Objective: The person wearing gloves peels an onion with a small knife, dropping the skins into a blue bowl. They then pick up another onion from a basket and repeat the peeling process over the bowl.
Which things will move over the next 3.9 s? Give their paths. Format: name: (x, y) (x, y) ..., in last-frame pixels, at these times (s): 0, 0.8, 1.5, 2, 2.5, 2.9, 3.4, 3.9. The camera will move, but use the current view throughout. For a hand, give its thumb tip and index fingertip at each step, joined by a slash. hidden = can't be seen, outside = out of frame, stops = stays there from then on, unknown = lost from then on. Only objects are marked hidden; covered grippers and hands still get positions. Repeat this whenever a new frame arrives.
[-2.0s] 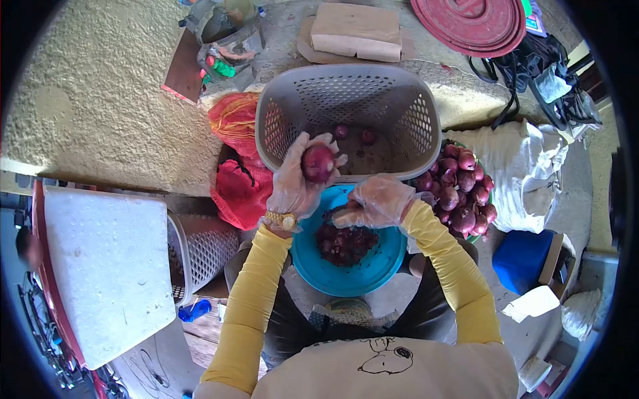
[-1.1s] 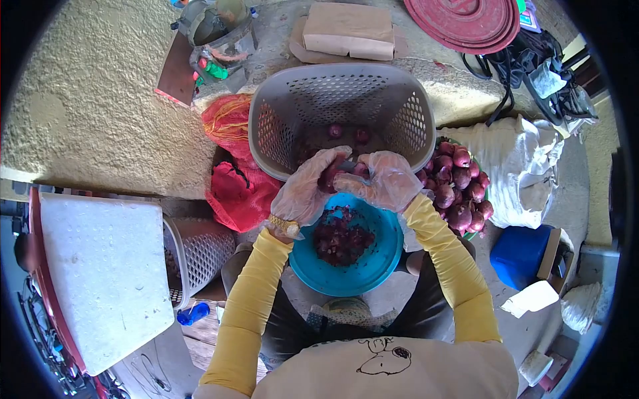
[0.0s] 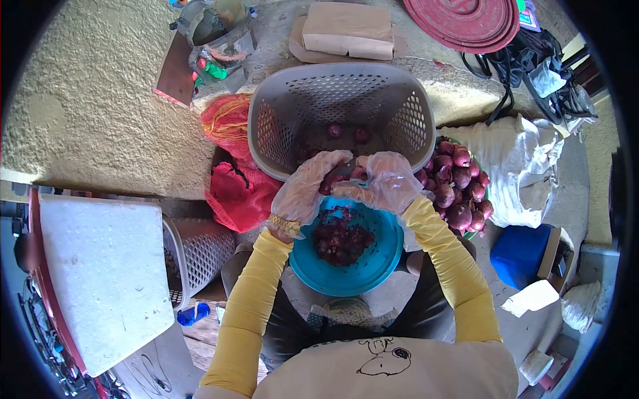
small pink-handled knife: (357, 174) (348, 203) (358, 179) (358, 176) (356, 180) (353, 206) (360, 179) (360, 174)
left hand: (340, 183)/(345, 159) (344, 180)/(345, 158) (334, 175)/(329, 148) (330, 185)/(336, 153) (336, 182)/(335, 161) (322, 156)/(332, 161) (319, 147)/(340, 158) (325, 154)/(339, 163)
right hand: (339, 198)/(363, 175) (334, 220)/(354, 202) (336, 211)/(359, 185) (339, 202)/(359, 171) (341, 195)/(360, 181) (342, 224)/(361, 201) (338, 212)/(362, 182) (341, 198)/(364, 174)

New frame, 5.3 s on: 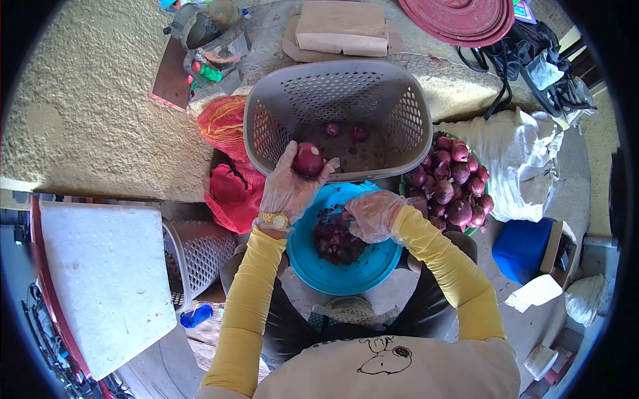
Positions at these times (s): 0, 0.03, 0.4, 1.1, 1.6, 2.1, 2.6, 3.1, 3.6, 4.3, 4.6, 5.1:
dark red onion: (308, 161) (308, 160) (334, 151) (382, 150) stops
pinkish red onion: (485, 202) (485, 202) (485, 202) (485, 202) (485, 202) (486, 205) (467, 189) (338, 153) (318, 152) (315, 165) (329, 176) (332, 184)
small pink-handled knife: (347, 214) (348, 214) (355, 214) (506, 169) (498, 210) (496, 204) (466, 190) (388, 163) (372, 140) (356, 151) (360, 173) (358, 179)
left hand: (287, 143)/(311, 147) (289, 143)/(311, 147) (305, 146)/(327, 154) (299, 145)/(317, 145) (303, 146)/(322, 147) (305, 147)/(322, 147) (350, 162)/(352, 138) (347, 168)/(339, 131) (291, 134)/(325, 129) (292, 139)/(322, 141) (316, 144)/(337, 153) (340, 174)/(342, 167)
right hand: (354, 227)/(357, 218) (357, 227)/(357, 217) (373, 225)/(372, 222) (494, 169)/(503, 161) (488, 199)/(488, 200) (480, 201)/(484, 195) (462, 166)/(451, 155) (386, 135)/(369, 146) (376, 147)/(361, 146) (351, 171)/(344, 156) (343, 202)/(365, 169) (342, 212)/(345, 165)

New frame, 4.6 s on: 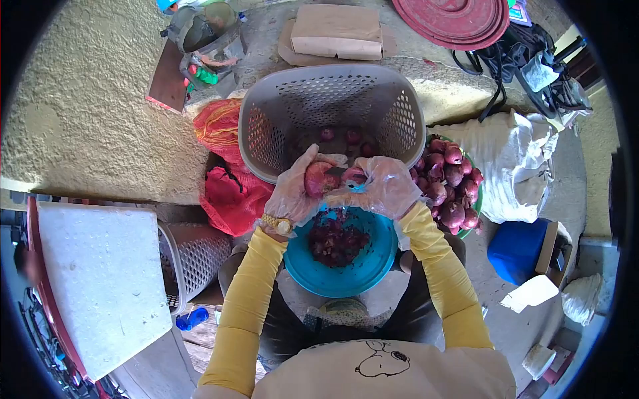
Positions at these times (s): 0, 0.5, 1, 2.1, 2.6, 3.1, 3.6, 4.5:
pinkish red onion: (321, 179) (324, 187) (329, 192) (331, 192) (324, 183) (317, 179) stops
left hand: (309, 148)/(330, 156) (333, 177)/(335, 170) (327, 162)/(342, 177) (337, 179)/(346, 177) (313, 160)/(331, 158) (299, 158)/(319, 151) (309, 153)/(321, 162) (300, 152)/(310, 158)
right hand: (335, 205)/(358, 172) (335, 214)/(337, 168) (344, 211)/(359, 182) (339, 211)/(363, 187) (327, 201)/(355, 185) (317, 194)/(342, 188) (322, 206)/(353, 185) (317, 201)/(345, 187)

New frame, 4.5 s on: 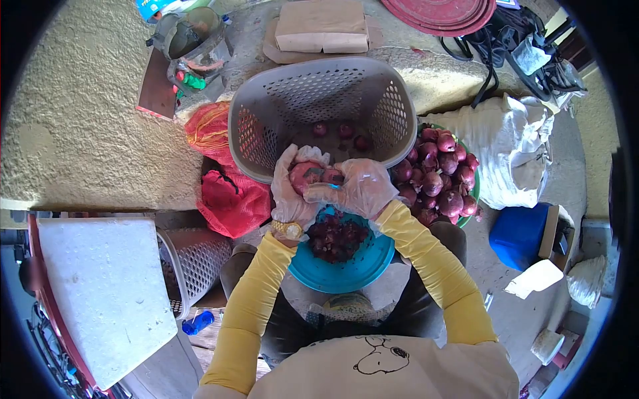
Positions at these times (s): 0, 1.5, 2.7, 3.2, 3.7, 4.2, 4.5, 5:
pinkish red onion: (307, 178) (301, 177) (302, 176) (303, 178) (295, 176) (300, 178) (295, 175) (286, 166)
small pink-handled knife: (332, 177) (325, 180) (327, 180) (328, 178) (321, 182) (325, 180) (319, 188) (335, 211)
left hand: (287, 151)/(298, 156) (275, 157)/(293, 155) (281, 151)/(299, 152) (289, 148)/(306, 150) (269, 160)/(290, 156) (283, 156)/(300, 157) (269, 163)/(284, 155) (268, 145)/(284, 142)
right hand: (307, 199)/(337, 182) (298, 200)/(323, 186) (302, 201)/(328, 184) (306, 197)/(326, 183) (297, 191)/(311, 191) (304, 197)/(325, 186) (296, 194)/(306, 199) (329, 236)/(339, 204)

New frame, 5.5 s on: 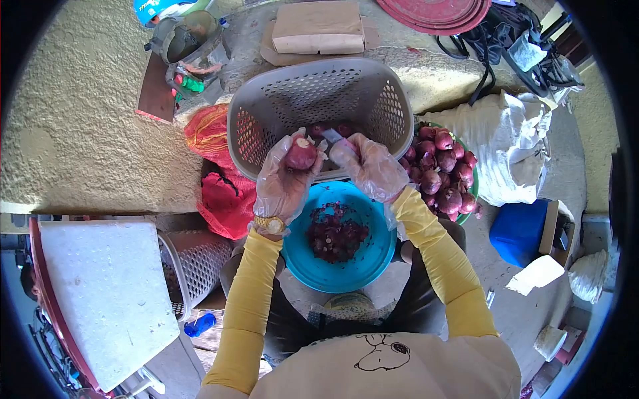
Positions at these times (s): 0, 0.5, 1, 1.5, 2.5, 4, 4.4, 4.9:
pinkish red onion: (301, 155) (303, 162) (315, 166) (320, 160) (321, 162) (312, 224) (314, 223) (327, 224)
small pink-handled knife: (345, 146) (341, 155) (342, 151) (349, 147) (348, 195) (347, 240) (346, 242) (346, 232)
left hand: (279, 138)/(298, 134) (276, 137)/(310, 141) (302, 145)/(328, 150) (338, 183)/(314, 133) (339, 178)/(314, 136) (321, 236)/(303, 199) (323, 234)/(302, 198) (336, 236)/(318, 203)
right hand: (330, 159)/(346, 154) (326, 166)/(330, 151) (321, 174)/(337, 163) (327, 148)/(330, 155) (344, 144)/(327, 162) (355, 268)/(364, 235) (357, 269)/(361, 238) (357, 268)/(360, 232)

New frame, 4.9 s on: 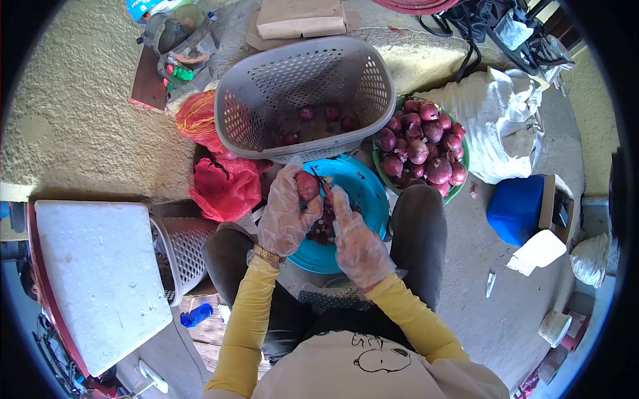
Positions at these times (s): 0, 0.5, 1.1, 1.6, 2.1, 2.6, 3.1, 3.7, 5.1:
pinkish red onion: (307, 186) (306, 184) (261, 180) (295, 209) (297, 211) (262, 130) (264, 125) (270, 127) (283, 126)
small pink-handled knife: (327, 194) (331, 202) (336, 212) (341, 199) (355, 199) (319, 94) (307, 94) (302, 101) (311, 121)
left hand: (317, 198)/(297, 164) (317, 197)/(297, 164) (261, 185)/(253, 160) (309, 223)/(325, 193) (315, 228)/(312, 199) (234, 116)/(266, 110) (234, 111)/(267, 104) (240, 104)/(275, 104) (260, 102)/(288, 102)
right hand: (341, 232)/(341, 192) (343, 237)/(344, 199) (355, 230)/(345, 205) (367, 218)/(350, 193) (382, 214)/(368, 197) (327, 84)/(309, 95) (315, 94)/(304, 108) (295, 110)/(300, 109) (288, 131)/(307, 128)

